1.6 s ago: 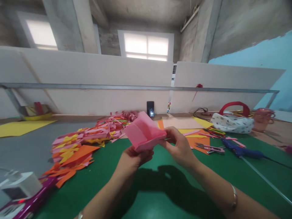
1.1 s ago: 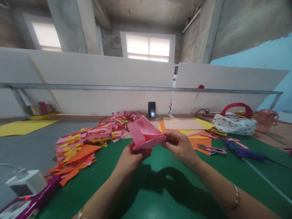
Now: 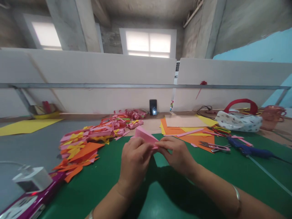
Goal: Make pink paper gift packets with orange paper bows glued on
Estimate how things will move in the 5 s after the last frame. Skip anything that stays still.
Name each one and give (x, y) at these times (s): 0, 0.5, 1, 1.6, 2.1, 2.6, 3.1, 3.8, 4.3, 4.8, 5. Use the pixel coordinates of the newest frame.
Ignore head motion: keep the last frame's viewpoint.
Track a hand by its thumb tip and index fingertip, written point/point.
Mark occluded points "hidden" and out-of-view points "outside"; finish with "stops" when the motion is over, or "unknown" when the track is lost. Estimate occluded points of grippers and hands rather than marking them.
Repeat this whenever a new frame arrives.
folded pink paper packet: (146, 136) (145, 136) (143, 135) (139, 141) (157, 152) (157, 151) (158, 133) (156, 142) (158, 147) stops
left hand: (155, 148)/(154, 148) (159, 151)/(159, 151) (158, 150)/(157, 150) (154, 151)/(160, 153) (153, 151)/(156, 156) (155, 149)/(156, 154) (151, 143)/(145, 142) (146, 156)/(149, 152) (153, 157)/(155, 159) (156, 161)/(153, 165) (157, 161)/(153, 163)
right hand: (158, 148)/(152, 148) (163, 148)/(163, 156) (160, 154)/(162, 157) (162, 152)/(163, 157) (165, 153)/(163, 157) (161, 153)/(156, 151) (164, 140)/(161, 139) (165, 150)/(159, 149) (168, 155)/(167, 158) (170, 162)/(176, 167) (169, 157)/(171, 163)

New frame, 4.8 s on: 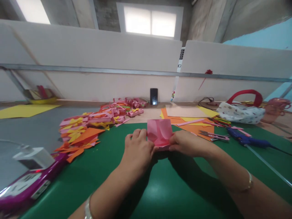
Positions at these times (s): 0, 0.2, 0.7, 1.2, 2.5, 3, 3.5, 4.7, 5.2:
left hand: (156, 147)/(152, 150) (157, 147)/(153, 148) (154, 146)/(151, 148) (154, 145)/(151, 147) (149, 144)/(152, 133) (152, 143)/(154, 142) (153, 143)/(155, 142) (148, 142)/(150, 142) unknown
right hand: (169, 148)/(175, 153) (168, 143)/(170, 149) (167, 143)/(170, 147) (174, 146)/(173, 149) (174, 151)/(175, 153) (173, 156)/(171, 151) (174, 148)/(177, 155) (170, 150)/(169, 142) (167, 129)/(167, 125)

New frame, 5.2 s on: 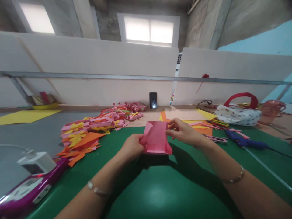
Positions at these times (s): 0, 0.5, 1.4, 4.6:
folded pink paper packet: (156, 138) (156, 136) (155, 142) (152, 162)
right hand: (165, 132)/(166, 128) (168, 139)/(167, 122) (162, 157)/(164, 159) (182, 135)/(173, 134)

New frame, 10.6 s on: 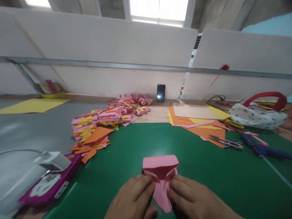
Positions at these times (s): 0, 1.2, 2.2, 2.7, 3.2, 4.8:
folded pink paper packet: (161, 178) (160, 168) (160, 168) (161, 164) (161, 164) (159, 168)
left hand: (156, 210)/(156, 188) (151, 181)/(153, 184) (152, 184)/(154, 187) (156, 190)/(159, 176) (157, 194)/(159, 179) (158, 161)/(152, 148)
right hand: (173, 198)/(168, 196) (173, 172)/(174, 176) (176, 185)/(167, 180) (175, 183)/(164, 178) (185, 186)/(167, 178) (175, 183)/(166, 160)

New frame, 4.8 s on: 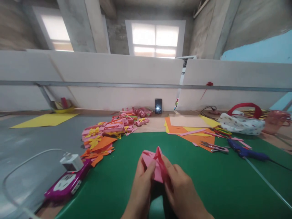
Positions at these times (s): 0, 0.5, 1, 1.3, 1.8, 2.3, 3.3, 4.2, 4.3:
folded pink paper packet: (155, 165) (163, 166) (152, 148) (155, 152) (157, 158) (158, 155) (158, 160) (155, 156) (155, 157)
left hand: (153, 158)/(149, 151) (158, 160)/(158, 148) (152, 139)/(152, 141) (157, 140)/(157, 143) (160, 149)/(161, 145) (158, 147)/(160, 146) (159, 151)/(162, 147) (151, 148)/(158, 144) (151, 149)/(158, 145)
right hand: (168, 179)/(161, 159) (170, 180)/(168, 182) (164, 141)/(168, 147) (166, 144)/(165, 143) (166, 146)/(162, 147) (167, 145)/(162, 142) (166, 148)/(163, 149) (163, 147)/(158, 147) (163, 148)/(158, 148)

